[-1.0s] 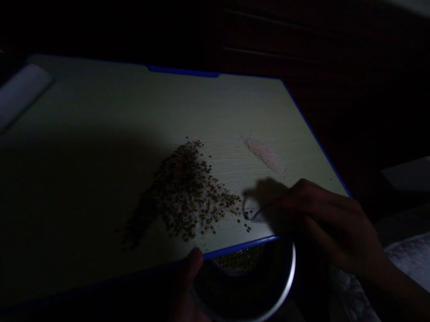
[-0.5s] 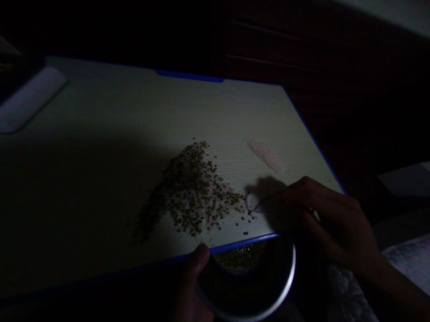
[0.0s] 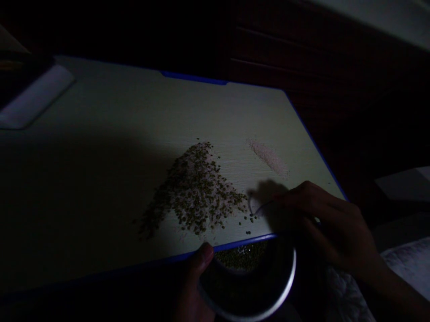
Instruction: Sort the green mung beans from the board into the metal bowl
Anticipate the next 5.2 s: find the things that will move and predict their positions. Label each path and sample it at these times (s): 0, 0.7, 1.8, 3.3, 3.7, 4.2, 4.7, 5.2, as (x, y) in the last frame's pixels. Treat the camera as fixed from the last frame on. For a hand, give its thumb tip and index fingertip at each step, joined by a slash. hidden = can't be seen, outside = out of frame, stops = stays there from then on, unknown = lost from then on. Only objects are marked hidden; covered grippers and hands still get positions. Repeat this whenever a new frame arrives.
small metal spoon: (259, 207) (263, 199) (246, 228) (269, 180) (249, 182) (272, 203) (268, 202) (269, 211)
left hand: (201, 244)/(206, 235) (206, 243)/(201, 231) (199, 247)/(208, 239) (202, 245)/(203, 232) (199, 246)/(206, 234) (198, 247)/(207, 235) (198, 243)/(198, 230) (199, 245)/(205, 233)
right hand: (296, 217)/(278, 207) (299, 214)/(284, 202) (279, 228)/(255, 222) (299, 199)/(285, 184) (280, 190)/(262, 183) (311, 213)/(292, 203) (304, 214)/(287, 204) (305, 221)/(285, 210)

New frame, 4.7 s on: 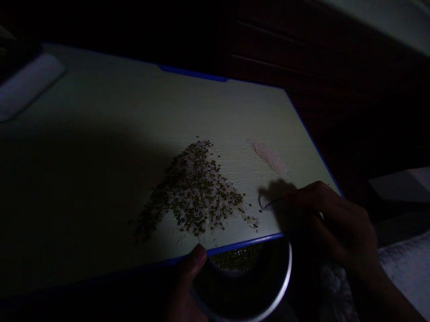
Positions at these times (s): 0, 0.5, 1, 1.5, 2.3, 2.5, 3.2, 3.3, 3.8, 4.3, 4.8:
small metal spoon: (269, 203) (269, 212) (268, 231) (260, 217) (266, 226) (265, 211) (270, 196) (268, 198) (262, 218) (263, 220) (258, 232)
right hand: (305, 216)/(288, 206) (306, 223)/(286, 212) (305, 238)/(284, 224) (295, 228)/(275, 215) (303, 236)/(283, 222) (303, 229)/(287, 215) (302, 221)/(290, 201) (303, 222)/(289, 202) (304, 233)/(287, 218) (301, 233)/(283, 222) (298, 245)/(278, 233)

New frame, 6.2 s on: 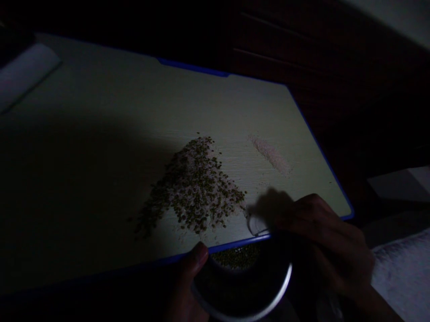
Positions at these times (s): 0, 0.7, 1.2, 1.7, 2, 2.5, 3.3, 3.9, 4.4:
small metal spoon: (261, 228) (253, 203) (262, 210) (258, 230) (255, 224) (258, 211) (248, 186) (271, 211) (263, 229)
right hand: (303, 240)/(282, 227) (296, 223)/(279, 206) (300, 230)/(283, 214) (299, 244)/(278, 234) (297, 241)/(276, 228) (296, 228)/(277, 211) (283, 199)/(261, 187) (308, 226)/(293, 213) (305, 243)/(285, 231)

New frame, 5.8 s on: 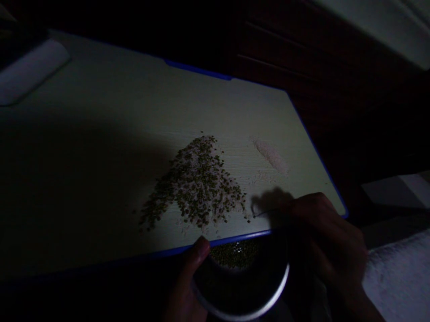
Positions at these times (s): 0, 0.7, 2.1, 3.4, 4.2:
small metal spoon: (263, 211) (259, 209) (246, 221) (257, 203) (258, 211)
right hand: (299, 231)/(284, 215) (298, 230)/(282, 215) (285, 241)/(268, 223) (294, 221)/(279, 209) (299, 228)/(282, 217)

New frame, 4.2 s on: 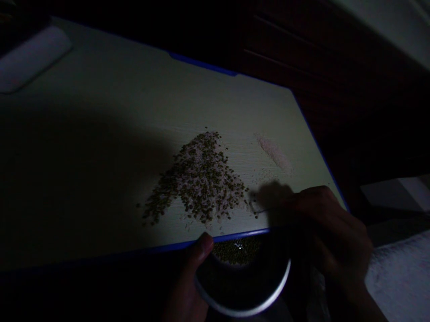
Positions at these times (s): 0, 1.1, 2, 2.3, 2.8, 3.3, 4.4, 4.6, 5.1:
small metal spoon: (262, 208) (262, 207) (262, 208) (267, 208) (259, 212) (257, 226) (273, 202) (268, 199) (267, 210)
right hand: (303, 226)/(286, 214) (302, 222)/(288, 213) (296, 230)/(284, 209) (301, 224)/(286, 211) (294, 227)/(280, 213) (296, 238)/(278, 225) (305, 215)/(293, 202) (300, 215)/(287, 199) (301, 215)/(284, 207)

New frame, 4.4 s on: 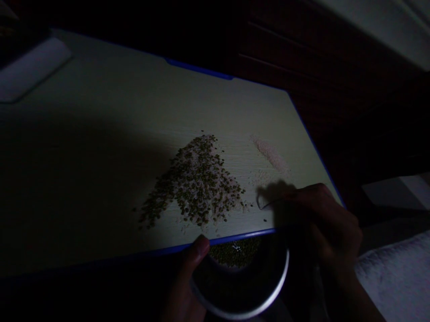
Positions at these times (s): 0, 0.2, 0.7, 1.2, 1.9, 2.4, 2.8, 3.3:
small metal spoon: (268, 203) (263, 201) (262, 211) (253, 221) (245, 185) (261, 209) (255, 209) (261, 215)
right hand: (300, 216)/(287, 203) (295, 215)/(281, 200) (296, 216)/(279, 208) (288, 235)/(272, 221) (279, 197)/(261, 187) (298, 223)/(284, 210) (290, 221)/(274, 209) (297, 224)/(280, 215)

